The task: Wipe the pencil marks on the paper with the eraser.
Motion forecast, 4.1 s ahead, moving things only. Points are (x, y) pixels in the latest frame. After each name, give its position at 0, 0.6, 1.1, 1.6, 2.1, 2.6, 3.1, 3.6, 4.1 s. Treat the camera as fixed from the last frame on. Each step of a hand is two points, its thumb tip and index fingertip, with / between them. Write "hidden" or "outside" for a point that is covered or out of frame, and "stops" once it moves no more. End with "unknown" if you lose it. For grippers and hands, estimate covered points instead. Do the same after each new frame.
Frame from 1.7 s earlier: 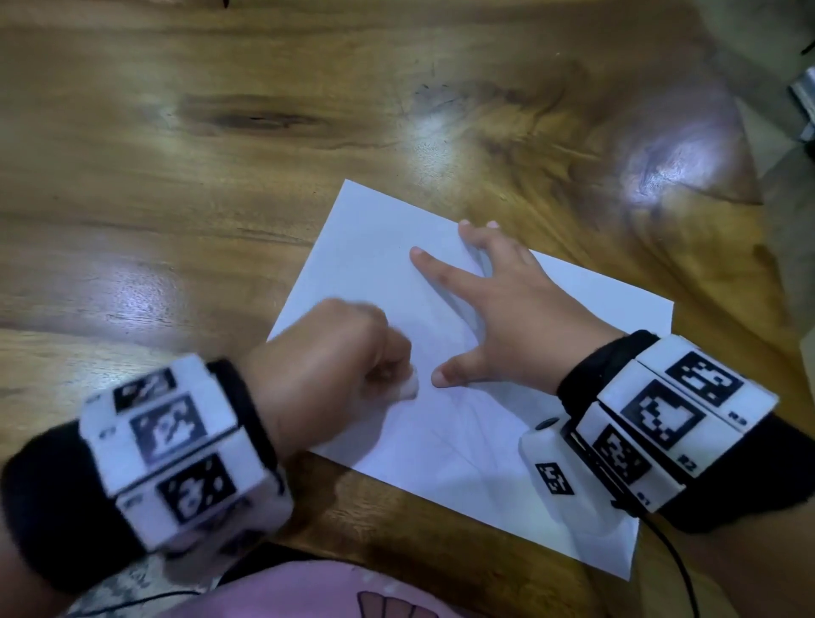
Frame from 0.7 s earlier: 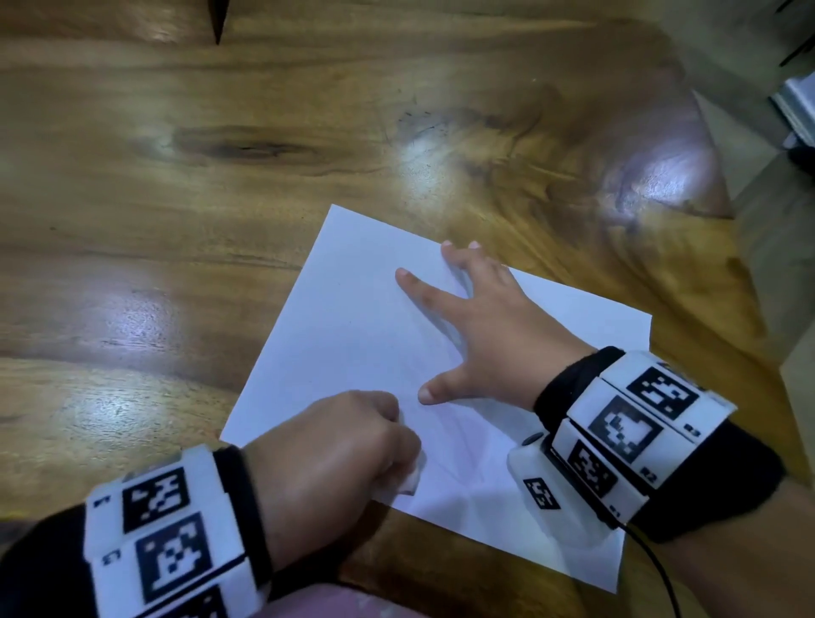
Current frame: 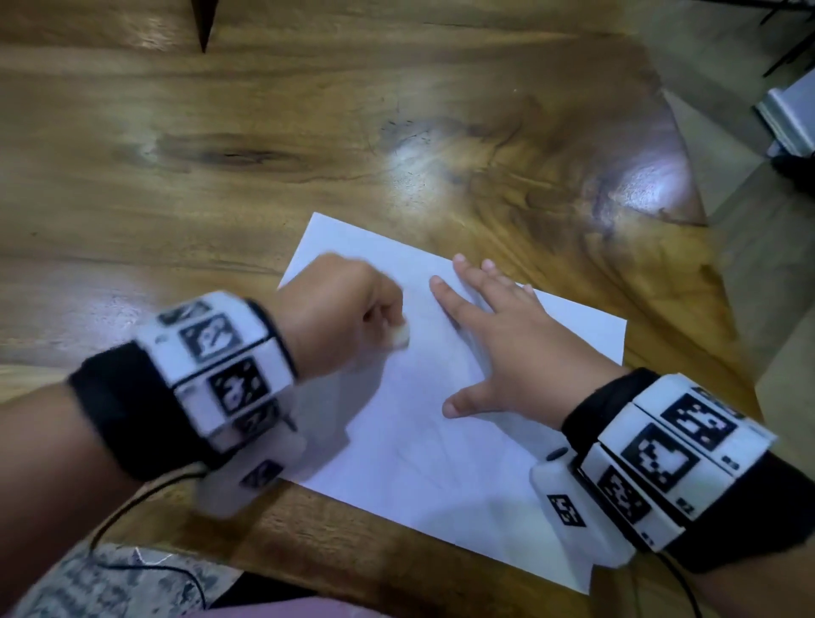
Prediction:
small white eraser: (397, 335) (381, 427) (410, 310) (421, 260) (423, 301) (419, 324) (433, 293) (445, 265) (432, 315)
left hand: (406, 322)/(395, 329) (376, 428)/(394, 414) (399, 289)/(417, 294) (420, 260)/(426, 255) (416, 286)/(430, 287) (408, 319)/(423, 317) (431, 287)/(435, 283) (443, 260)/(450, 255) (436, 309)/(439, 303)
right hand: (434, 412)/(426, 270) (434, 412)/(426, 268) (434, 411)/(440, 258) (434, 411)/(439, 260) (435, 411)/(438, 260) (452, 405)/(455, 258) stops

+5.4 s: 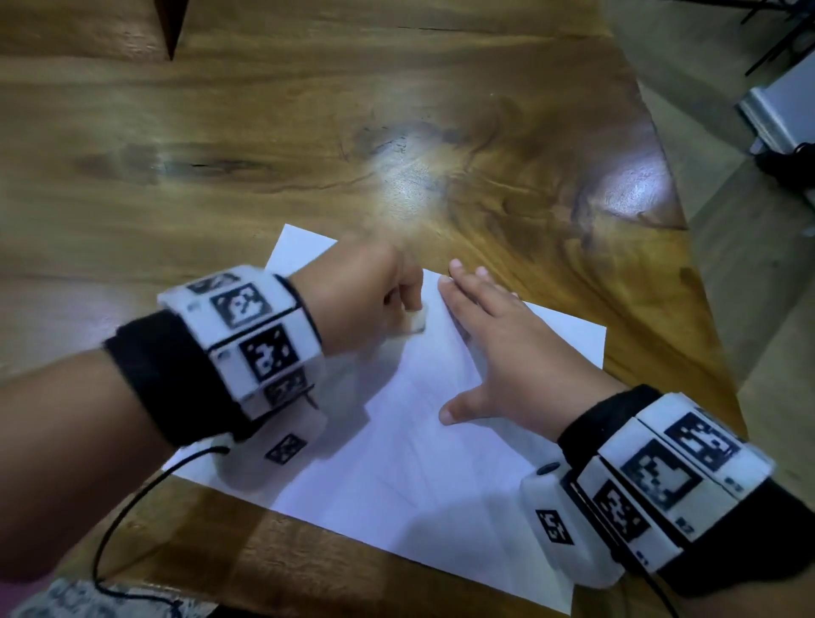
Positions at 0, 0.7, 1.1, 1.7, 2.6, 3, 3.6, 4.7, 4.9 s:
small white eraser: (413, 320) (414, 315) (403, 322) (390, 394) (404, 413) (365, 378) (397, 399) (353, 504) (367, 435)
left hand: (409, 311)/(416, 311) (404, 303)/(420, 305) (399, 317)/(406, 316) (390, 390)/(373, 395) (406, 407)/(391, 414) (378, 376)/(357, 374) (394, 405)/(392, 404) (350, 487)/(353, 494) (375, 452)/(346, 457)

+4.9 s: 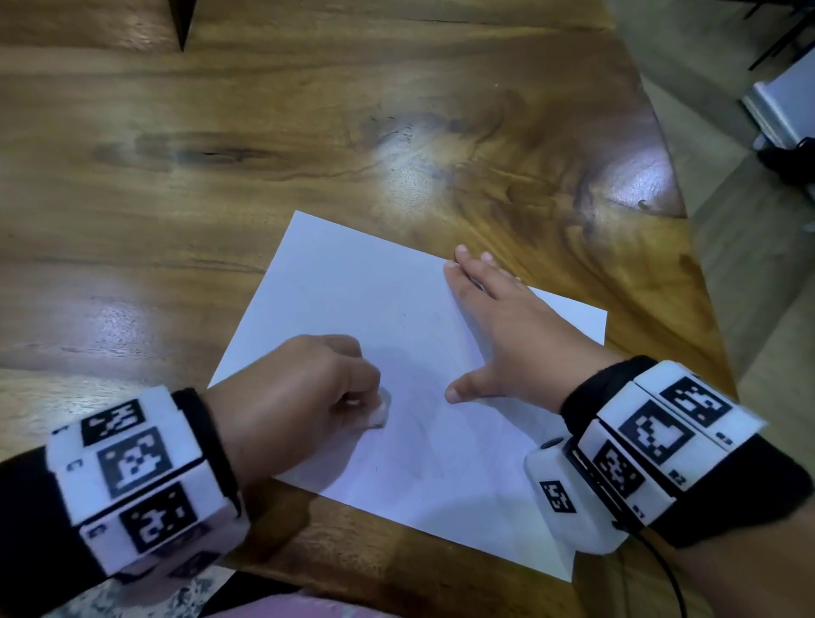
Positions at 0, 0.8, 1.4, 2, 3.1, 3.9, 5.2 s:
small white eraser: (377, 410) (407, 440) (419, 424) (390, 364) (447, 308) (450, 327) (468, 280)
left hand: (385, 426)/(356, 431) (408, 447)/(399, 452) (413, 431)/(407, 436) (401, 365)/(394, 362) (455, 302)/(452, 292) (449, 309)/(457, 310) (474, 281)/(471, 272)
right hand: (438, 397)/(441, 257) (438, 399)/(443, 256) (437, 395)/(443, 254) (462, 380)/(459, 260) (469, 382)/(468, 261) (467, 380)/(467, 260) (482, 392)/(493, 266)

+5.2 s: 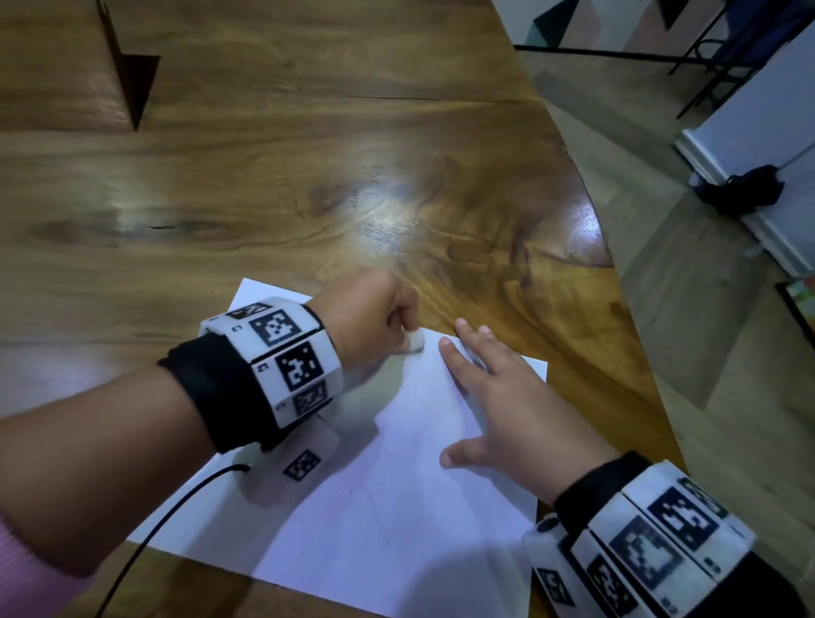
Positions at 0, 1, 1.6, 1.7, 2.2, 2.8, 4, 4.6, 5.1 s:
small white eraser: (413, 340) (410, 335) (375, 358) (378, 351) (405, 339) (392, 437) (414, 433) (428, 374) (436, 343)
left hand: (418, 341)/(415, 332) (413, 327)/(413, 319) (370, 353)/(382, 351) (373, 347)/(382, 345) (409, 335)/(408, 328) (373, 414)/(391, 418) (416, 420)/(409, 427) (430, 364)/(428, 360) (439, 342)/(441, 334)

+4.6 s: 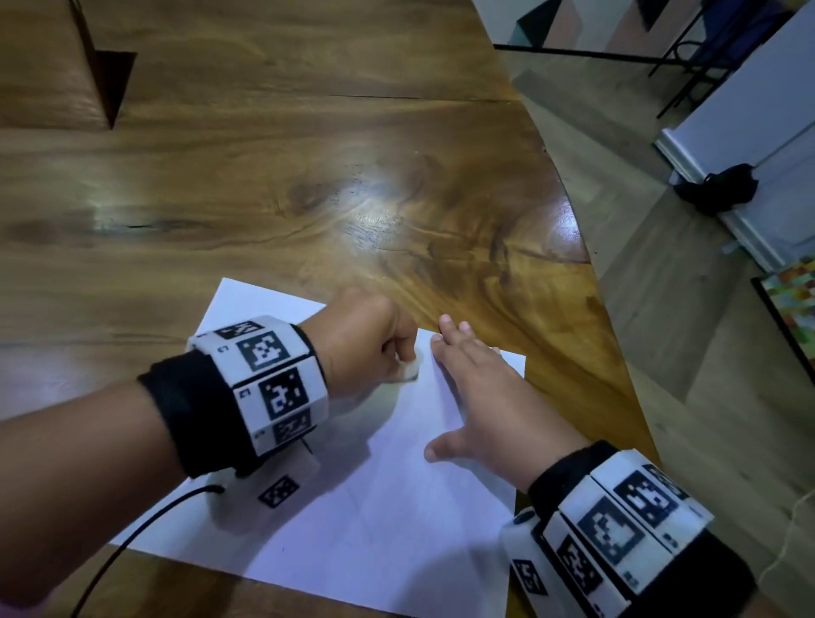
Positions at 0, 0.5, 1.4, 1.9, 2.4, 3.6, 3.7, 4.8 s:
small white eraser: (407, 370) (416, 339) (386, 368) (406, 380) (403, 389) (373, 474) (353, 517) (358, 415)
left hand: (410, 359)/(408, 355) (419, 338)/(420, 331) (397, 368)/(397, 358) (412, 374)/(412, 367) (415, 380)/(419, 360) (366, 473)/(366, 472) (330, 512)/(352, 516) (373, 410)/(356, 412)
right hand: (416, 449)/(423, 322) (414, 451)/(424, 321) (417, 453)/(424, 325) (415, 452)/(425, 324) (415, 452)/(424, 325) (413, 468)/(426, 328) stops

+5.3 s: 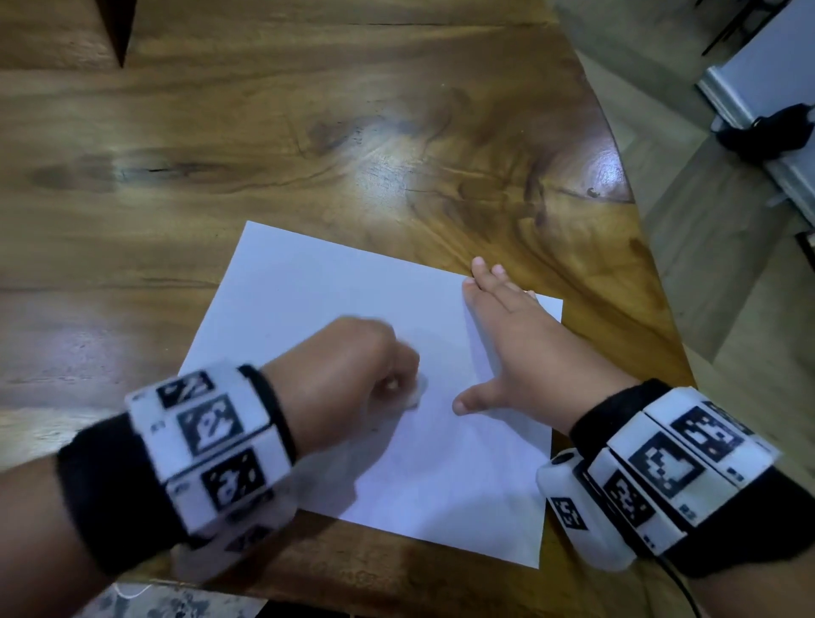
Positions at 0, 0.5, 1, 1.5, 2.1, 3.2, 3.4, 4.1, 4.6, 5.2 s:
small white eraser: (410, 395) (403, 480) (397, 485) (418, 440) (360, 401) (325, 478) (349, 397) (348, 502) (387, 440) (395, 385)
white sheet of paper: (358, 386) (358, 387) (359, 389) (361, 390) (360, 390) (334, 382) stops
left hand: (418, 390)/(408, 395) (367, 500)/(376, 463) (395, 471)/(400, 491) (417, 452)/(413, 460) (367, 408)/(367, 405) (320, 449)/(325, 462) (330, 433)/(327, 433) (346, 507)/(340, 518) (378, 415)/(386, 411) (403, 407)/(404, 383)
right hand: (445, 411)/(458, 272) (447, 409)/(459, 271) (445, 409)/(457, 270) (446, 410)/(458, 272) (437, 407)/(456, 271) (437, 405)/(405, 316) (436, 405)/(406, 316) (439, 406)/(440, 289) (439, 403)/(442, 284) (447, 403)/(476, 282)

